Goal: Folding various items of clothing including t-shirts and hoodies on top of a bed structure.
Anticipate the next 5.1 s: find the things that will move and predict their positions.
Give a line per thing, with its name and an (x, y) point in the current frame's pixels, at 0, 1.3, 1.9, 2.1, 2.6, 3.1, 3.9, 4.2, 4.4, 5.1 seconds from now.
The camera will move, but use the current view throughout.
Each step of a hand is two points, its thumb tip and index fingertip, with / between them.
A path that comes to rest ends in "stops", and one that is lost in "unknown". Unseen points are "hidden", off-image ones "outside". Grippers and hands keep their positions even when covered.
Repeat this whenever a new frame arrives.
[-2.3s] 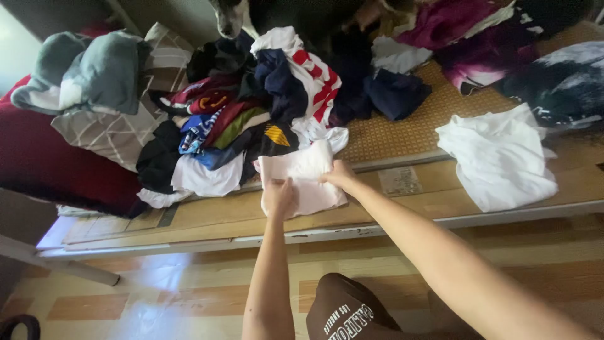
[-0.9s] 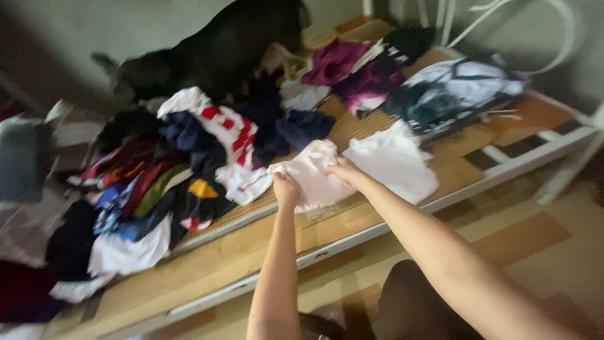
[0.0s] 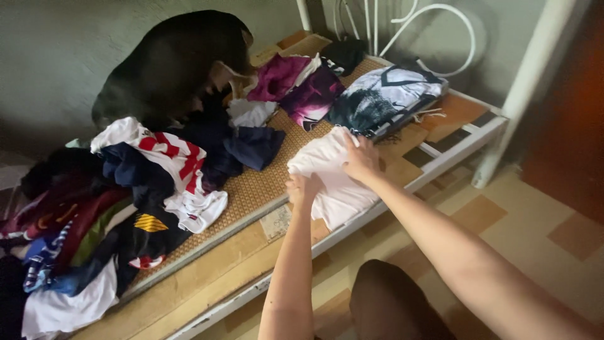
pale pink folded shirt: (326, 168) (337, 196) (341, 192) (347, 191) (348, 186) (354, 192) (356, 174) stops
navy folded garment: (255, 146) (256, 169) (261, 159) (261, 159) (261, 159) (267, 162) (278, 195) (283, 210) (279, 210) (277, 191)
left hand: (316, 176)/(293, 175) (278, 159)/(271, 150) (305, 156)/(295, 156) (309, 162)/(306, 166) (314, 171)/(301, 168) (265, 186)/(260, 176) (263, 206)/(266, 205) (257, 202)/(246, 199) (244, 188)/(235, 188) (244, 181)/(242, 186)
right hand: (345, 164)/(346, 132) (293, 161)/(286, 157) (324, 152)/(321, 141) (339, 163)/(339, 148) (342, 168)/(341, 148) (339, 175)/(328, 159) (291, 198)/(296, 189) (302, 207)/(304, 202) (283, 192)/(289, 196) (287, 169)/(287, 155)

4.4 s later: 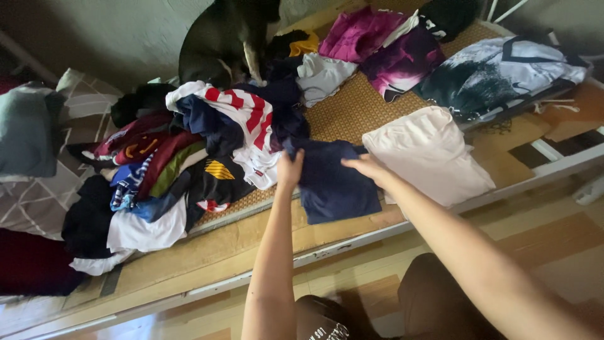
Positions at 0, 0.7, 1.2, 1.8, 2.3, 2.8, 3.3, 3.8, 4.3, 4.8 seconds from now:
pale pink folded shirt: (427, 156) (427, 156) (427, 156) (427, 156) (402, 201) (398, 166) stops
white folded shirt: hidden hidden hidden hidden (401, 210) (406, 174) (406, 174) (406, 174) (406, 174) hidden
navy folded garment: (335, 179) (337, 161) (395, 162) (409, 156) (407, 154) (396, 131) (401, 125) (395, 124) (397, 123) (407, 132)
left hand: (304, 151)/(295, 150) (304, 145)/(301, 149) (369, 158)/(362, 151) (378, 157)/(358, 160) (391, 145)/(379, 151) (383, 123)/(347, 114) (385, 133)/(368, 118) (382, 133)/(365, 117) (372, 138)/(356, 127) (311, 117)/(302, 107)
right hand: (343, 162)/(347, 168) (353, 140)/(356, 125) (417, 134)/(408, 118) (441, 143)/(434, 133) (406, 156)/(434, 127) (401, 127)/(403, 101) (395, 128)/(393, 113) (391, 126)/(390, 110) (393, 125)/(391, 109) (347, 111)/(335, 102)

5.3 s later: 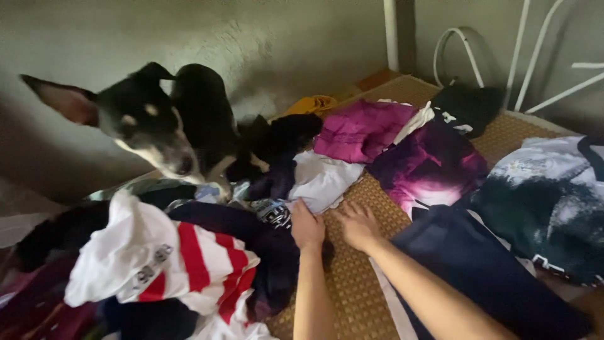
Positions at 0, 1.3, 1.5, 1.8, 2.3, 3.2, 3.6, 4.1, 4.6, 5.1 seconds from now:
light grey garment: (321, 181) (319, 193) (319, 195) (321, 216) (322, 192) stops
magenta polo shirt: (363, 130) (363, 130) (363, 130) (363, 130) (365, 121) (363, 121) (345, 166) outside hidden outside
left hand: (317, 213)/(300, 197) (310, 216)/(306, 219) (307, 223)/(304, 227) (320, 211)/(318, 209) (336, 163)/(327, 144) (339, 157)/(332, 158) (328, 170)/(327, 166) (233, 273)/(243, 267) outside/(274, 336) (322, 333)/(290, 292)
right hand: (347, 228)/(334, 209) (327, 232)/(323, 217) (332, 232)/(326, 225) (346, 183)/(342, 180) (356, 165)/(363, 165) (360, 177)/(364, 165) (349, 187)/(352, 173) (297, 289)/(299, 241) outside (302, 301)/(312, 251)

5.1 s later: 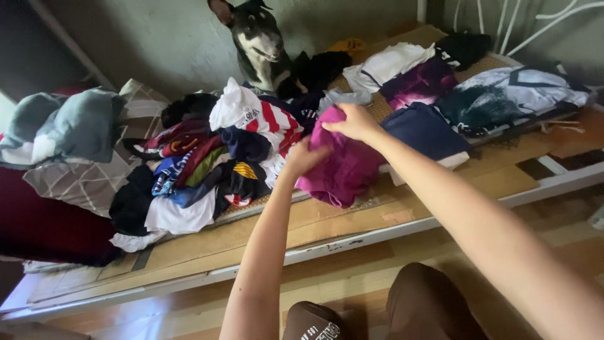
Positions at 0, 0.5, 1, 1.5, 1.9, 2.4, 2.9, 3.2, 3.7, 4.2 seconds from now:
magenta polo shirt: (340, 162) (328, 141) (308, 169) (309, 188) (305, 189) (302, 202) (282, 206) (271, 210) (263, 221) (272, 211)
left hand: (330, 152)/(316, 141) (302, 111)/(304, 107) (265, 159)/(276, 160) (329, 217)/(303, 177) (287, 203)/(283, 181) (274, 197)/(275, 194) (237, 215)/(243, 203) (219, 229)/(224, 213) (216, 234)/(220, 221) (247, 205)/(244, 205)
right hand: (324, 126)/(330, 112) (350, 131)/(334, 149) (334, 134)/(331, 138) (336, 205)/(331, 158) (338, 195)/(340, 175) (328, 192)/(327, 180) (328, 185)/(326, 177) (322, 168)/(314, 162) (294, 217)/(290, 204) (293, 213)/(289, 198)

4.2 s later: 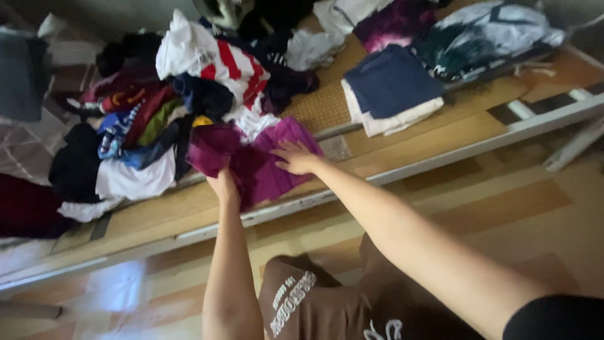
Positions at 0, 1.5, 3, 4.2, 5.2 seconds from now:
pale pink folded shirt: (398, 119) (398, 119) (398, 119) (521, 80) hidden
white folded shirt: (404, 127) hidden hidden (542, 87) (568, 125)
navy folded garment: (392, 82) (392, 82) (392, 82) hidden (575, 121)
magenta polo shirt: (255, 162) (355, 93) (390, 92) (565, 70) (564, 95)
left hand: (227, 158)/(224, 158) (320, 91)/(323, 99) (374, 96)/(342, 106) (536, 48)/(517, 47) (551, 110)/(551, 71)
right hand: (277, 165)/(272, 149) (380, 51)/(377, 57) (407, 84)/(418, 72) (589, 78)/(570, 77) (556, 110)/outside

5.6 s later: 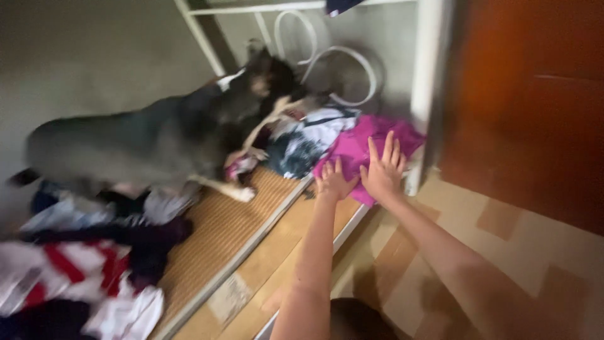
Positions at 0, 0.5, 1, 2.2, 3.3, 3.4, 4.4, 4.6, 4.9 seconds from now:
magenta polo shirt: (370, 151) (310, 175) (310, 175) (310, 175) (310, 175) (310, 175) hidden hidden hidden
white shirt with red stripes: (75, 276) (75, 276) (75, 276) (73, 268) (83, 293) (79, 294) outside outside outside
crumpled dark navy garment: (25, 325) (25, 325) (25, 325) (35, 327) outside outside outside outside outside
left hand: (360, 177)/(338, 155) (207, 236)/(200, 234) outside (59, 299)/(20, 300) (90, 318)/(46, 319) (107, 314)/(49, 320) outside outside outside
right hand: (361, 167)/(372, 136) (239, 236)/(221, 207) (136, 303)/(107, 287) (96, 310)/(60, 295) (153, 303)/(146, 277) (157, 308)/(146, 279) (113, 330)/(65, 301) outside outside

